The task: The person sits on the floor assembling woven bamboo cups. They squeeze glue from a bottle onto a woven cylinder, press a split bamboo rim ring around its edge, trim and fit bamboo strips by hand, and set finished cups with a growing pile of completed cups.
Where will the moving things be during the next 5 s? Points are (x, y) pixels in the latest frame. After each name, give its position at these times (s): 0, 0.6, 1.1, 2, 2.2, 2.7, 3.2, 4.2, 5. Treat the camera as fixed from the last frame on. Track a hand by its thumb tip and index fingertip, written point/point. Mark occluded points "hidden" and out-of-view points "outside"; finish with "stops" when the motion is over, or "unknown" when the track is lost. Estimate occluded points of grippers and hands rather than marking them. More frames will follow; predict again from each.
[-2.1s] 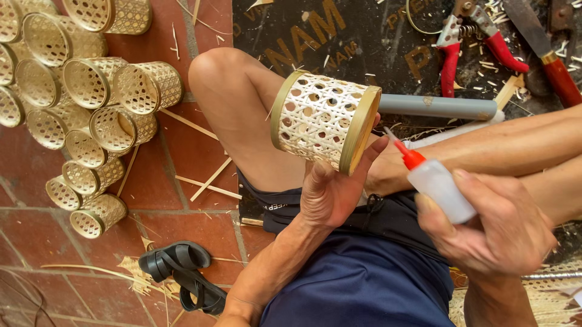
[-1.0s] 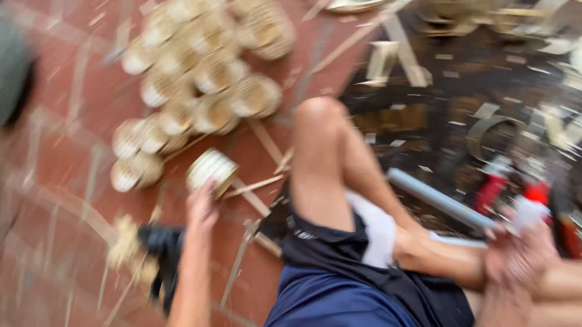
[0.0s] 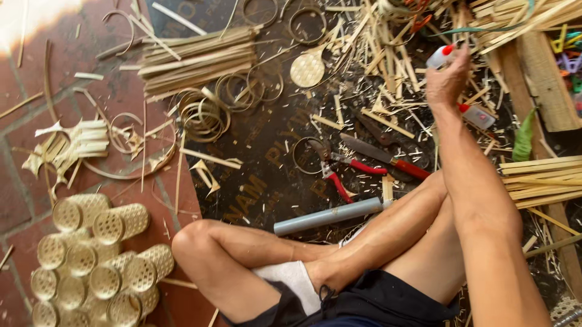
woven bamboo mesh strip: hidden hidden hidden hidden outside (261, 263) (230, 303) (203, 246) (172, 261)
dark metal scissors: (384, 133) (384, 133) (384, 133) (384, 133) (384, 133) (384, 133) (384, 133) (384, 133) (307, 239)
knife with red handle: (387, 158) (387, 158) (387, 158) (387, 158) (387, 158) (387, 158) (387, 158) (391, 120) (345, 152)
left hand: (140, 316)/(141, 308) (148, 281)/(149, 273) (163, 247)/(165, 243) (190, 225)/(191, 227) (201, 226)/(204, 225) (262, 268)/(270, 254) (230, 304)/(247, 272) (261, 230)/(269, 225) (234, 228)/(251, 218)
right hand: (431, 60)/(468, 32) outside outside outside outside outside (294, 218)/(291, 212) (392, 137)/(406, 124) (314, 257)/(304, 228)

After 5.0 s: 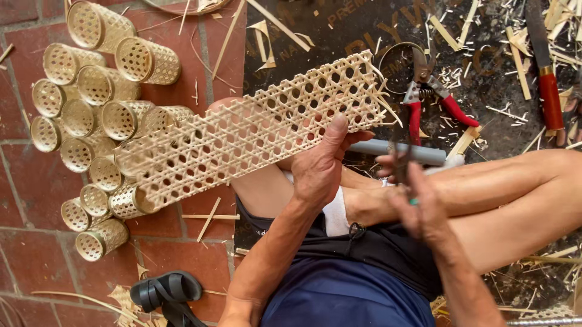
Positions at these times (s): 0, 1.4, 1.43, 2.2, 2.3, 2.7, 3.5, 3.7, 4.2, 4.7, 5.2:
woven bamboo mesh strip: (255, 132) (259, 177) (259, 180) (274, 188) (274, 183) (272, 142) (302, 208) (287, 205) (268, 185) (266, 186) (247, 176)
dark metal scissors: (401, 165) (404, 157) (403, 159) (411, 156) (411, 157) (485, 74) (477, 79) stops
left hand: (336, 123)/(355, 120) (363, 163)/(373, 154) (364, 163)/(373, 155) (369, 178)/(374, 167) (369, 179)/(374, 167) (335, 152)/(344, 148) (260, 144)/(272, 120) (266, 131)/(281, 123) (251, 153)/(256, 142) (258, 192)/(257, 179) (246, 205)/(249, 197)
right hand: (394, 185)/(394, 153) (375, 195)/(376, 176) (375, 195)/(376, 177) (380, 184)/(382, 161) (380, 184)/(379, 164) (478, 105)/(489, 93) (318, 115)/(315, 111) (303, 111)/(300, 98) (311, 182)/(313, 152) (283, 176)/(284, 177) (253, 201)/(247, 187)

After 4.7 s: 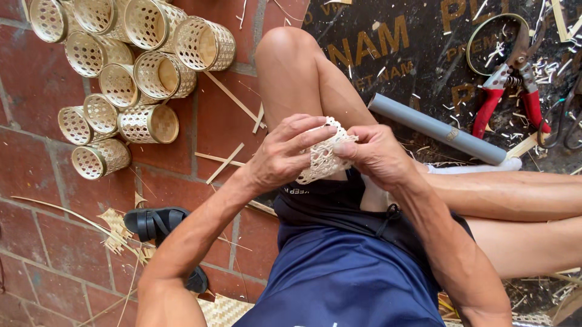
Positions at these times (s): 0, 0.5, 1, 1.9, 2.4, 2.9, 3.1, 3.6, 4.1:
woven bamboo mesh strip: (323, 153) (303, 136) (307, 119) (303, 102) (307, 96) (288, 115) (287, 115) (289, 132) (285, 135)
bamboo rim ring: (498, 45) (498, 45) (498, 45) (498, 45) (498, 45) (498, 45) (498, 45) (498, 45) (506, 32)
left hand: (317, 158)/(324, 144) (293, 167)/(296, 158) (301, 153)/(301, 141) (304, 137)/(306, 127) (306, 132)/(308, 122) (277, 136)/(287, 135) (291, 151)/(255, 119) (302, 160)/(279, 109) (303, 164)/(270, 111)
right hand: (339, 145)/(337, 146) (307, 166)/(302, 149) (325, 144)/(319, 142) (326, 129)/(319, 123) (326, 131)/(320, 121) (315, 136)/(314, 146) (311, 131)/(310, 137) (309, 148)/(307, 140) (487, 59)/(488, 64)

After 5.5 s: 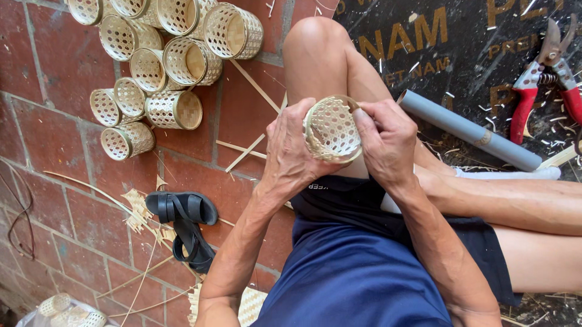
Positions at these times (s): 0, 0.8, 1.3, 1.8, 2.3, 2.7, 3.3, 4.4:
woven bamboo mesh strip: (333, 130) (336, 136) (343, 139) (350, 149) (343, 144) (327, 128) (352, 135) (313, 113)
bamboo rim ring: (334, 129) (334, 136) (342, 139) (349, 149) (343, 144) (326, 130) (334, 117) (312, 118)
left hand: (350, 155)/(313, 98) (347, 170)/(320, 93) (348, 170)/(328, 100) (347, 173)/(342, 113) (349, 166)/(335, 103) (342, 165)/(307, 88) (315, 159)/(306, 115) (321, 149)/(292, 72)
right hand: (360, 114)/(357, 106) (351, 166)/(349, 156) (349, 169)/(349, 158) (352, 173)/(354, 112) (340, 174)/(336, 102) (351, 165)/(371, 108) (387, 131)/(384, 115) outside

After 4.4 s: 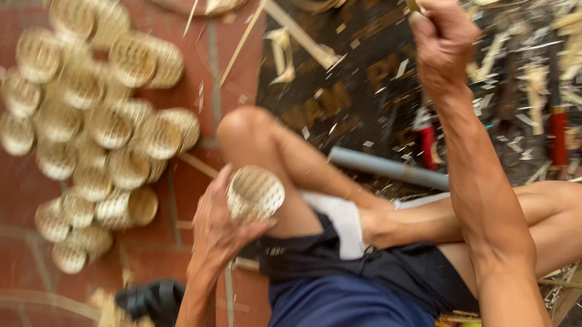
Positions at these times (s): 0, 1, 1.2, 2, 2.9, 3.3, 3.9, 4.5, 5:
woven bamboo mesh strip: (255, 194) (251, 231) (289, 207) (374, 120) (371, 122) (378, 190) (380, 222) (380, 249) (367, 193)
bamboo rim ring: (255, 200) (244, 236) (294, 221) (374, 121) (370, 125) (380, 207) (383, 244) (382, 260) (395, 205)
bamboo rim ring: (415, 6) (261, 222) (281, 189) (375, 117) (371, 119) (377, 174) (373, 199) (379, 243) (340, 182)
left hand: (271, 222)/(227, 167) (272, 259)/(228, 219) (273, 214)/(264, 193) (354, 105)/(357, 97) (361, 143)/(367, 137) (364, 206)/(372, 193) (359, 220)/(364, 209) (375, 286)/(385, 275) (339, 221)/(346, 209)
right hand: (416, 21)/(418, 14) (265, 198)/(263, 189) (310, 175)/(303, 169) (394, 93)/(393, 93) (390, 138)/(391, 138) (396, 204)/(386, 188) (422, 207)/(435, 185) (397, 288)/(411, 280) (396, 222)/(399, 216)

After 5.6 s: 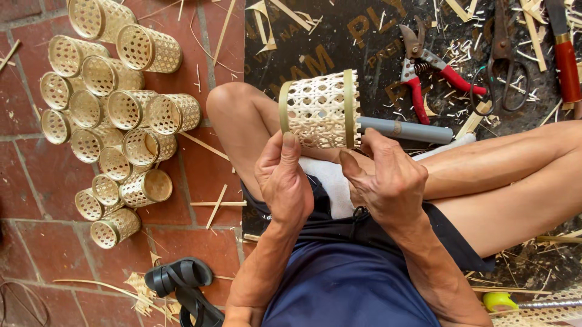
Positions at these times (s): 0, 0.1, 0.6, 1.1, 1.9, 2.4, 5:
woven bamboo mesh strip: (320, 110) (323, 110) (338, 137) (350, 129) (348, 62) (351, 67) (353, 61)
bamboo rim ring: (349, 108) (350, 107) (357, 144) (378, 144) (348, 59) (350, 65) (354, 58)
bamboo rim ring: (286, 111) (286, 113) (301, 119) (317, 110) (349, 67) (354, 72) (352, 65)
left hand: (290, 141)/(296, 124) (291, 143)/(297, 126) (289, 153)/(303, 138) (302, 142)/(315, 124) (340, 94)/(345, 89) (347, 94)/(349, 92) (320, 135)/(322, 116)
right hand: (347, 151)/(369, 131) (352, 146)/(367, 129) (391, 134)/(385, 127) (397, 129)/(397, 110) (368, 85)/(368, 90) (359, 44)/(361, 44) unknown

